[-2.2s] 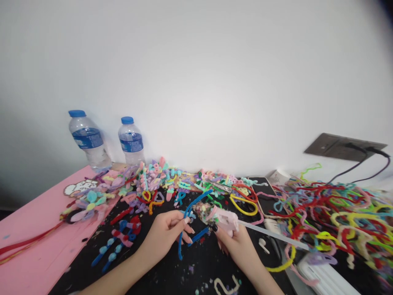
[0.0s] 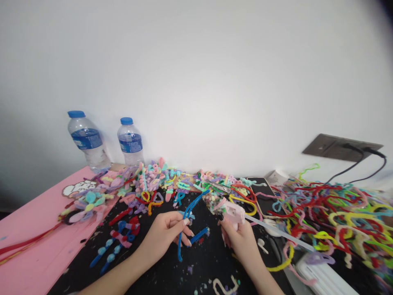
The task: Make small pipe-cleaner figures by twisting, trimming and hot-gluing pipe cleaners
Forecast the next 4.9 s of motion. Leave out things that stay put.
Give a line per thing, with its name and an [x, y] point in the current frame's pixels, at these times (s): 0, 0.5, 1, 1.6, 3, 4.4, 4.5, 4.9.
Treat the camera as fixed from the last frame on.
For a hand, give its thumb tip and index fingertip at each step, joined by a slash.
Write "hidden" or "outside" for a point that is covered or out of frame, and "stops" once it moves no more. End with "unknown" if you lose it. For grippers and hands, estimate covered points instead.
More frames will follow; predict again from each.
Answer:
pink hot glue gun: [231, 210] [233, 208] [235, 207] [236, 207] [227, 214] [223, 215] [221, 216] [217, 220]
right hand: [221, 218]/[224, 232] [223, 215]/[225, 232] [225, 213]/[226, 232] [225, 213]/[226, 231] [217, 220]/[221, 234] [216, 223]/[220, 235] [215, 223]/[218, 234] [212, 228]/[214, 232]

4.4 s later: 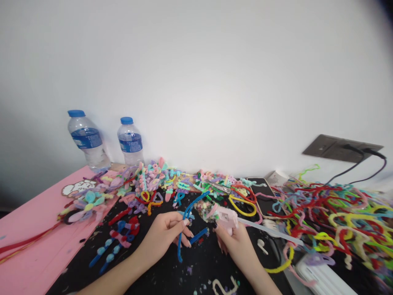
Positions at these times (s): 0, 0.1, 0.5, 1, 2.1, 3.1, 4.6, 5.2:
long blue pipe cleaners: [186, 215] [186, 215] [186, 214] [186, 215] [186, 215] [186, 215] [183, 211] [193, 229]
left hand: [192, 218]/[189, 233] [192, 218]/[190, 234] [191, 218]/[190, 233] [191, 219]/[190, 234] [190, 218]/[190, 233] [192, 219]/[190, 233] [187, 215]/[188, 224] [195, 235]/[192, 245]
right hand: [215, 223]/[219, 236] [214, 224]/[217, 234] [212, 229]/[213, 233] [213, 224]/[215, 233] [212, 231]/[215, 236] [217, 220]/[222, 235] unknown

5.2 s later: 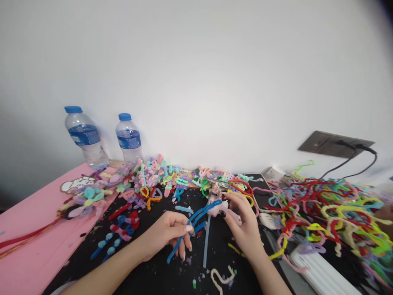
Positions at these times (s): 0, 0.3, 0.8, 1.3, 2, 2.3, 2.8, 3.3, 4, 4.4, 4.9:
long blue pipe cleaners: [192, 222] [194, 233] [194, 235] [194, 231] [195, 231] [194, 232] [195, 232] [194, 235] [195, 230] stops
left hand: [194, 227]/[191, 237] [193, 240]/[191, 249] [193, 244]/[192, 253] [193, 238]/[191, 247] [194, 239]/[191, 248] [195, 239]/[192, 248] [194, 241]/[192, 249] [196, 243]/[191, 253] [197, 237]/[197, 240] [192, 230]/[195, 238] [193, 232]/[193, 245]
right hand: [225, 210]/[224, 195] [223, 216]/[221, 212] [223, 215]/[225, 219] [223, 214]/[218, 203] [217, 221]/[214, 211] [214, 224]/[211, 219] [212, 224]/[209, 222] [213, 223]/[210, 224] [214, 221]/[211, 223] [212, 222]/[208, 222] [207, 228]/[202, 226]

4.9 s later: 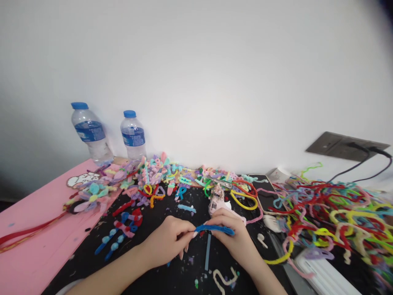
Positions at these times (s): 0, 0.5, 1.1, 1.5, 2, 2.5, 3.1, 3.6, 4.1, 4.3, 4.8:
long blue pipe cleaners: [199, 229] [199, 230] [200, 232] [200, 232] [201, 234] [200, 236] [199, 236] [193, 219] stops
left hand: [196, 232]/[195, 245] [197, 235]/[191, 248] [198, 238]/[192, 253] [198, 238]/[192, 251] [200, 239]/[193, 252] [199, 239]/[192, 251] [198, 240]/[193, 252] [191, 225]/[187, 238] stops
right hand: [210, 228]/[206, 226] [209, 229]/[205, 228] [209, 230]/[205, 232] [206, 232]/[201, 232] [205, 233]/[201, 235] [206, 233]/[202, 237] [206, 236]/[202, 238] [221, 217]/[218, 211] stops

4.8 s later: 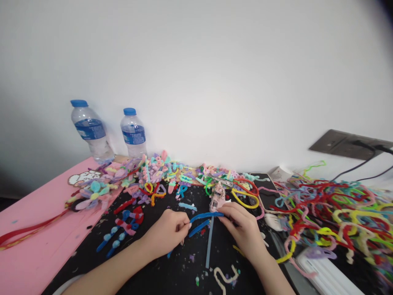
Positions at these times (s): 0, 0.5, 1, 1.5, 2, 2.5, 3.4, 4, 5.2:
long blue pipe cleaners: [194, 219] [194, 219] [194, 219] [191, 209] [193, 211] [197, 217] [212, 206] [211, 206] [199, 222]
left hand: [190, 224]/[186, 236] [191, 224]/[187, 236] [191, 224]/[187, 237] [191, 213]/[188, 226] [196, 213]/[193, 226] [197, 217]/[197, 216] [187, 207]/[188, 211] [186, 204]/[181, 215] [180, 195]/[178, 208]
right hand: [222, 215]/[217, 212] [224, 215]/[218, 216] [224, 214]/[220, 218] [225, 212]/[221, 205] [207, 229]/[204, 225] [206, 222]/[208, 219] [220, 210]/[217, 209] [219, 210]/[216, 210] [207, 225]/[204, 224]

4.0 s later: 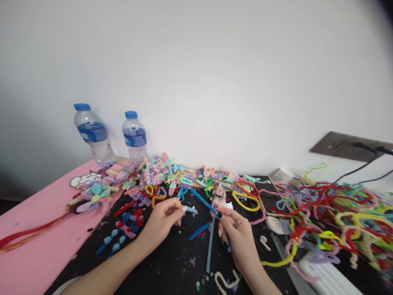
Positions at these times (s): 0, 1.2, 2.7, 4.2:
long blue pipe cleaners: [211, 209] [200, 225] [201, 222] [205, 215]
left hand: [187, 207]/[182, 218] [181, 198]/[179, 211] [183, 196]/[184, 208] [186, 212]/[189, 215]
right hand: [219, 213]/[216, 212] [208, 228]/[205, 226] [210, 223]/[209, 236] [222, 213]/[220, 219]

